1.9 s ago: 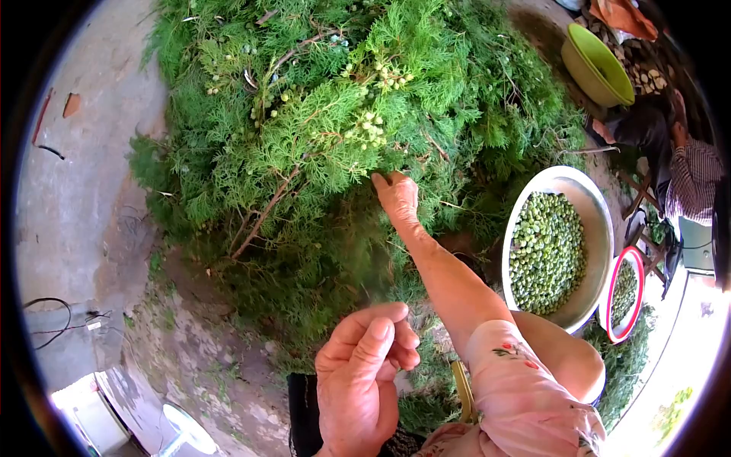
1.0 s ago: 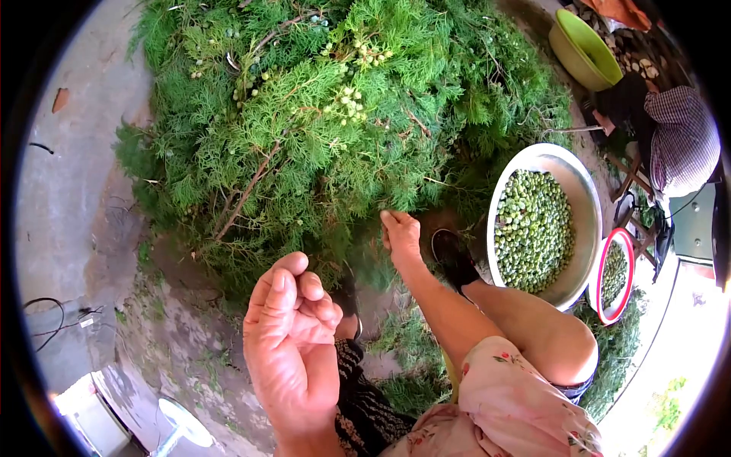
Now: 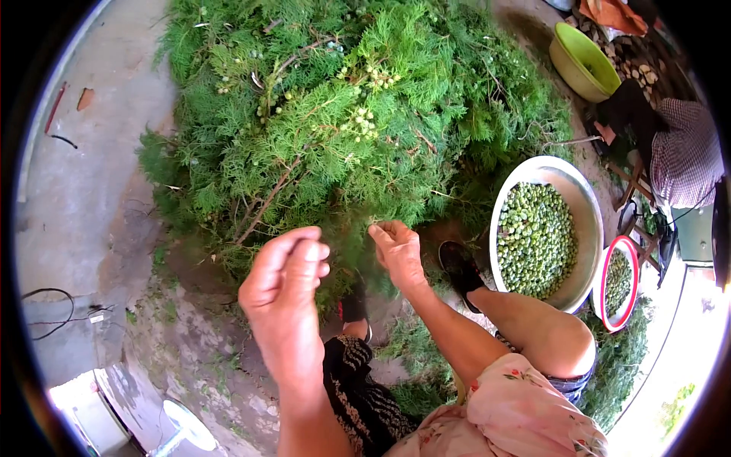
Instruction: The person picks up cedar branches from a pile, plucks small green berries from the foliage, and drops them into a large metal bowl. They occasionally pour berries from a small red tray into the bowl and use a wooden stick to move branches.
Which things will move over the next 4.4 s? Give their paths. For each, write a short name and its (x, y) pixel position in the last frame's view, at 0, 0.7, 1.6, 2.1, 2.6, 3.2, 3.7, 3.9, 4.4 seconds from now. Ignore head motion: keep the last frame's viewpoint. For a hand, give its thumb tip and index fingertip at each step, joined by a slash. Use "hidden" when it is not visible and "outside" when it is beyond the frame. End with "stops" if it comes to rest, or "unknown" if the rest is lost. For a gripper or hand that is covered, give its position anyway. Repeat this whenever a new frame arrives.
tiny cedar twig: (370, 222) (384, 281) (429, 263) (456, 244) (462, 258) (455, 256) hidden hidden hidden
left hand: (312, 244)/(311, 229) (365, 289)/(366, 279) (415, 260)/(421, 257) (467, 254)/(467, 257) (468, 263)/(472, 253) (466, 261)/(456, 257) (410, 287)/(401, 275) (385, 295)/(375, 285) (422, 366)/(420, 354)
right hand: (373, 228)/(375, 232) (382, 310)/(385, 260) (444, 287)/(434, 264) (534, 235)/(519, 235) (599, 197)/(595, 198) (471, 284)/(466, 257) (415, 323)/(406, 313) (418, 318)/(409, 304) (415, 255)/(415, 245)

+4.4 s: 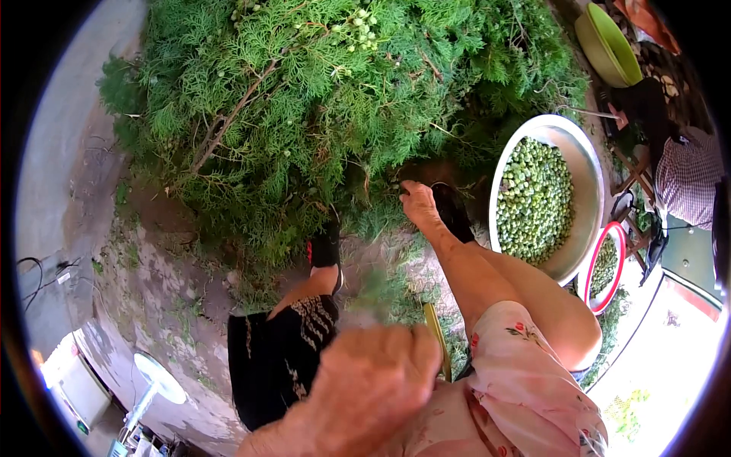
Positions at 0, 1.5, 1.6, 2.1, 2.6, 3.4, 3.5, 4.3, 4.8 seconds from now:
left hand: (418, 355)/(417, 341) (433, 360)/(432, 355) (434, 361)/(434, 357) (435, 360)/(427, 344) (431, 357)/(427, 353) (415, 355)/(407, 334) stops
right hand: (401, 196)/(402, 183) (492, 178)/(501, 170) (511, 181)/(527, 174) (395, 195)/(401, 188) (462, 179)/(468, 172) (307, 190)/(316, 181) (310, 189)/(316, 183) (293, 212)/(296, 213) (289, 229)/(291, 233)

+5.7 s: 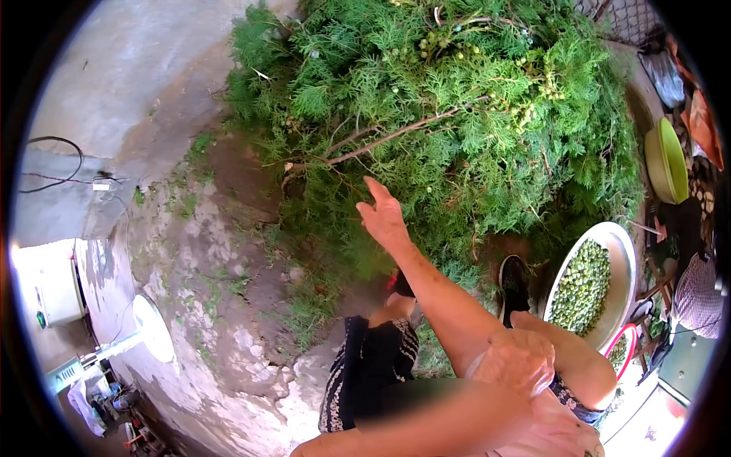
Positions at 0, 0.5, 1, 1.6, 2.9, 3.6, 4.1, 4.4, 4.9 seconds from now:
leafy green cedar sprig: (356, 217) (350, 220) (423, 218) (582, 410) outside outside outside (539, 444) outside
left hand: (521, 365)/(522, 347) (522, 362)/(528, 337) (461, 268)/(496, 241) (559, 424)/(566, 408) outside outside (561, 456)/outside (545, 434)/(554, 428) outside
right hand: (363, 204)/(368, 180) (373, 207)/(370, 206) (496, 241)/(490, 232) (652, 401)/(654, 392) (581, 452)/(586, 450) outside (605, 407)/(613, 397) (635, 369)/(646, 361) (540, 449)/(522, 429)

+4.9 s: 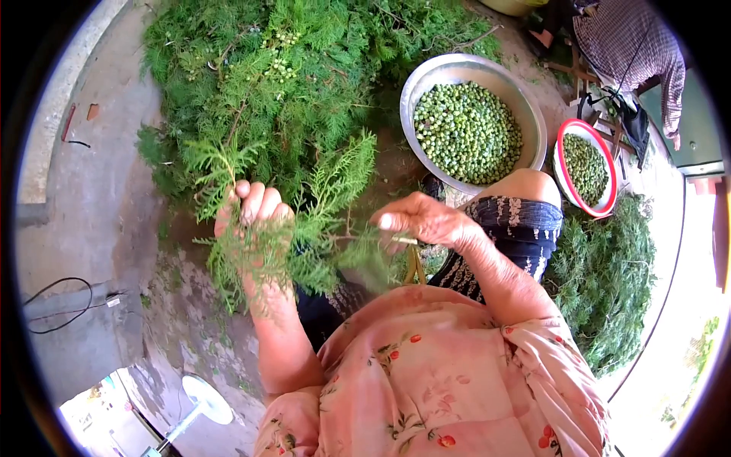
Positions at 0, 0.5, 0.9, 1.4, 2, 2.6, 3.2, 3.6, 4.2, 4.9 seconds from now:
leafy green cedar sprig: (299, 223) (327, 190) (311, 199) (288, 203) (358, 191) (615, 277) hidden hidden hidden hidden
left hand: (228, 191)/(240, 194) (276, 197)/(285, 192) (309, 200)/(296, 185) (262, 198)/(266, 188) (271, 187)/(268, 175) (238, 182)/(231, 171) (214, 189)/(213, 173) (210, 192)/(210, 176) (227, 177)/(228, 160) (277, 95)/(283, 95)
right hand: (379, 223)/(376, 228) (345, 198)/(345, 192) (349, 238)/(343, 227) (395, 228)/(393, 205) (484, 191)/(483, 186) (613, 301)/(621, 303) (498, 177)/(499, 171) (434, 219)/(439, 189) (408, 218)/(410, 190) (366, 202)/(358, 182)

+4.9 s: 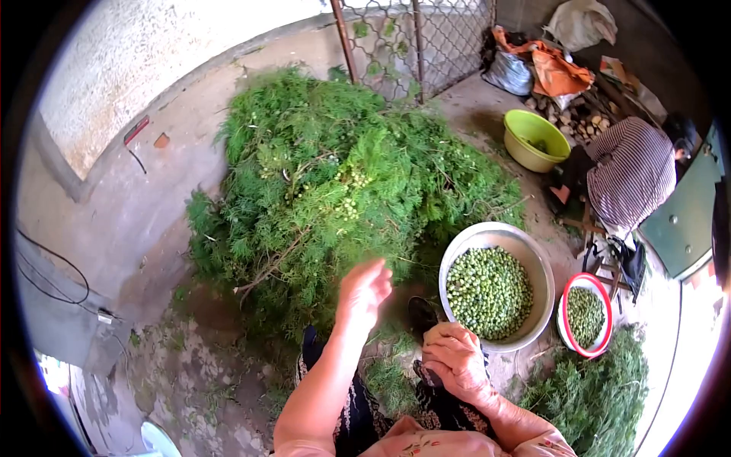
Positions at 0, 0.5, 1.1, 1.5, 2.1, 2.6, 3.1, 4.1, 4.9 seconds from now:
long cedar branch with green berry clusters: (315, 223) (315, 223) (315, 223) (310, 227) (312, 226) (312, 228) (300, 254) (306, 251) (318, 243)
left hand: (379, 265)/(381, 265) (350, 252)/(353, 253) (326, 244)/(332, 243) (322, 244)/(329, 242) (331, 247)/(338, 245) (309, 244)/(310, 238) (277, 247)/(278, 248) (313, 231)/(307, 232) (326, 229)/(324, 226)
right hand: (432, 364)/(431, 351) (384, 275)/(380, 277) (312, 236)/(315, 234) (305, 232)/(316, 231) (304, 234)/(315, 230) (312, 224)/(315, 223) (306, 253)/(305, 254) (343, 239)/(342, 234) (351, 227)/(355, 219)

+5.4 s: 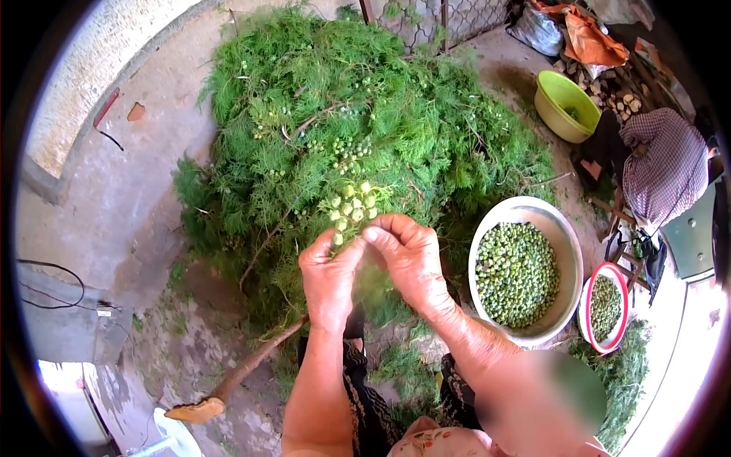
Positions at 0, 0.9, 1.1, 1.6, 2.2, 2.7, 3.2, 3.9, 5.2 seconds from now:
long cedar branch with green berry clusters: (348, 260) (347, 271) (346, 274) (347, 275) (356, 273) (361, 269) (359, 271) (365, 272) (355, 284)
left hand: (361, 237)/(359, 235) (360, 238)/(355, 238) (360, 240)/(359, 242) (363, 244)/(359, 242) (372, 251)/(367, 252) (380, 248)/(375, 245) (365, 241)/(362, 256) (368, 241)/(376, 242) (381, 262)/(376, 253)
right hand: (369, 232)/(368, 232) (371, 242)/(379, 217) (369, 244)/(378, 222) (373, 242)/(375, 236) (409, 219)/(398, 213) (392, 231)/(391, 215) (391, 236)/(382, 220) (419, 221)/(414, 214) (412, 217)/(405, 209)

